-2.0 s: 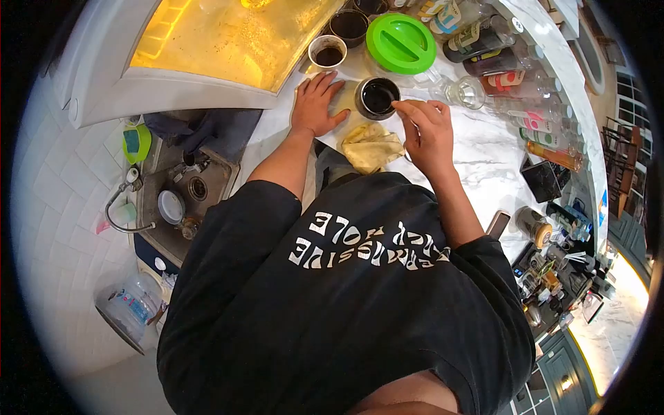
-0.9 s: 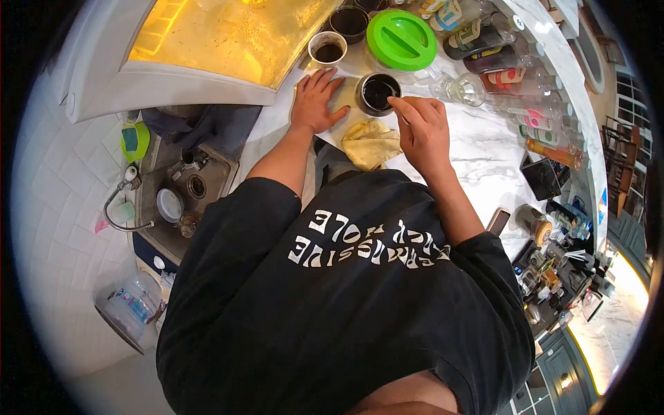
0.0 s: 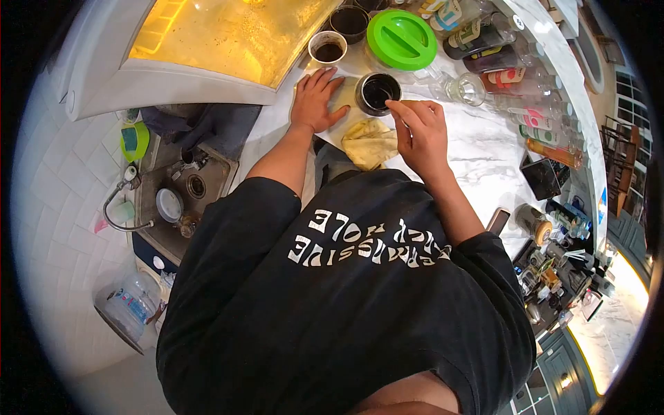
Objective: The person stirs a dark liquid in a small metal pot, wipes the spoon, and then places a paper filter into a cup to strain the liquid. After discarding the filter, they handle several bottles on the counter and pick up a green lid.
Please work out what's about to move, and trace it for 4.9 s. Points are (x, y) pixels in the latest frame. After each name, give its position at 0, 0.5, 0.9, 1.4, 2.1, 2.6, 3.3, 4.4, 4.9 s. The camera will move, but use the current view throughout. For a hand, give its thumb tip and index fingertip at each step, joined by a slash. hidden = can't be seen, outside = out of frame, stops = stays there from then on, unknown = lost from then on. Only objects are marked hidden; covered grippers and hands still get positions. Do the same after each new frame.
metal spoon: (387, 96) (389, 93) (392, 91) (387, 99) (388, 91) (396, 94) (404, 92) (394, 100) (397, 93)
right hand: (399, 118)/(390, 102) (398, 115)/(389, 99) (401, 113)/(395, 97) (398, 121)/(388, 104) (400, 104)/(396, 91) (398, 102)/(393, 87) (408, 100)/(405, 85) (405, 111)/(399, 98) (404, 103)/(401, 86)

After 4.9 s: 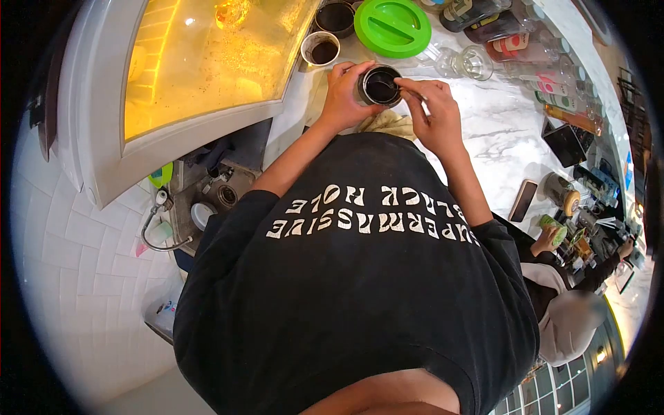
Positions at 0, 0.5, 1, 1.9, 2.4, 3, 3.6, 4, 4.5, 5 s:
right hand: (404, 96)/(398, 80) (409, 94)/(399, 79) (407, 99)/(391, 83) (403, 94)/(391, 80) (404, 92)/(392, 80) (402, 93)/(393, 80) (406, 95)/(397, 82) (404, 97)/(394, 84) (405, 98)/(395, 84) (405, 110)/(389, 92)

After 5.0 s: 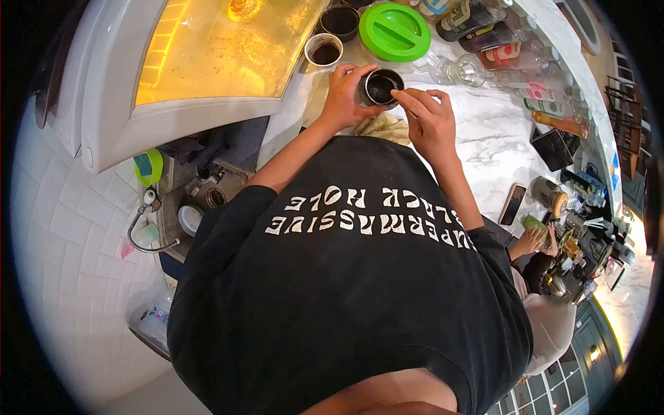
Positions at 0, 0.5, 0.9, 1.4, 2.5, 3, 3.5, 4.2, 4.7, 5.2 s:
right hand: (405, 110)/(392, 91) (406, 100)/(397, 87) (400, 103)/(391, 90) (408, 105)/(397, 87) (402, 107)/(395, 93) (411, 102)/(406, 86) (404, 102)/(399, 88) (408, 99)/(404, 84) stops

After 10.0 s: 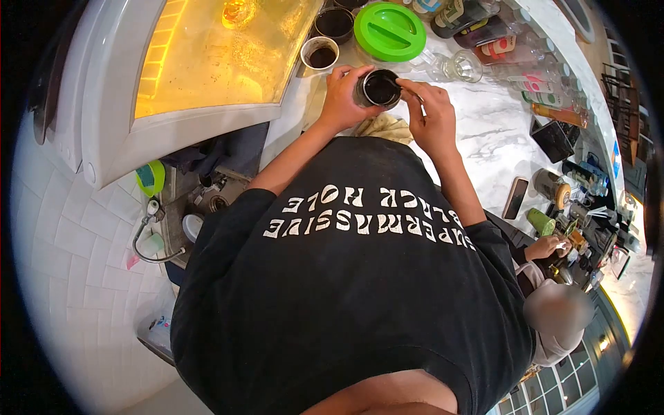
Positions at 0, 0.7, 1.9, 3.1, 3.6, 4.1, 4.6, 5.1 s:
metal spoon: (397, 85) (403, 87) (407, 84) (413, 83) (395, 87) (395, 89) (396, 87) (406, 83)
right hand: (405, 96)/(400, 82) (410, 93)/(403, 78) (410, 86)/(409, 72) (423, 85)/(425, 73) (401, 97)/(397, 82) (398, 98)/(395, 83) (398, 98)/(394, 81) (405, 89)/(402, 73)

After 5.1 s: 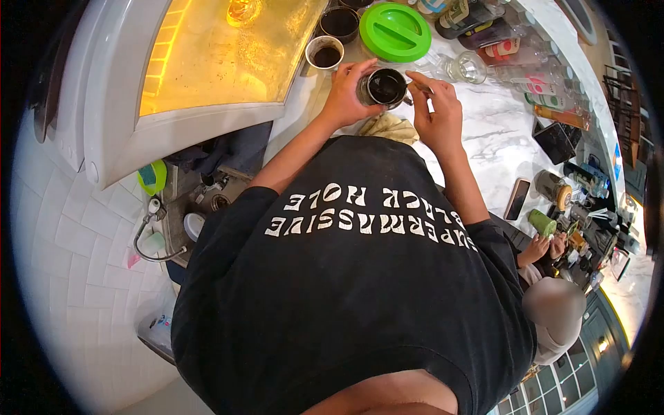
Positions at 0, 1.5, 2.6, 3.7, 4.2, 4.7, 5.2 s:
metal spoon: (412, 84) (407, 85) (401, 82) (410, 80) (409, 77) (408, 71) (407, 70)
right hand: (411, 90)/(409, 74) (408, 95)/(402, 78) (413, 90)/(404, 78) (420, 83)/(411, 71) (416, 79)/(407, 70) (416, 73)/(407, 61) (416, 70)/(407, 61)

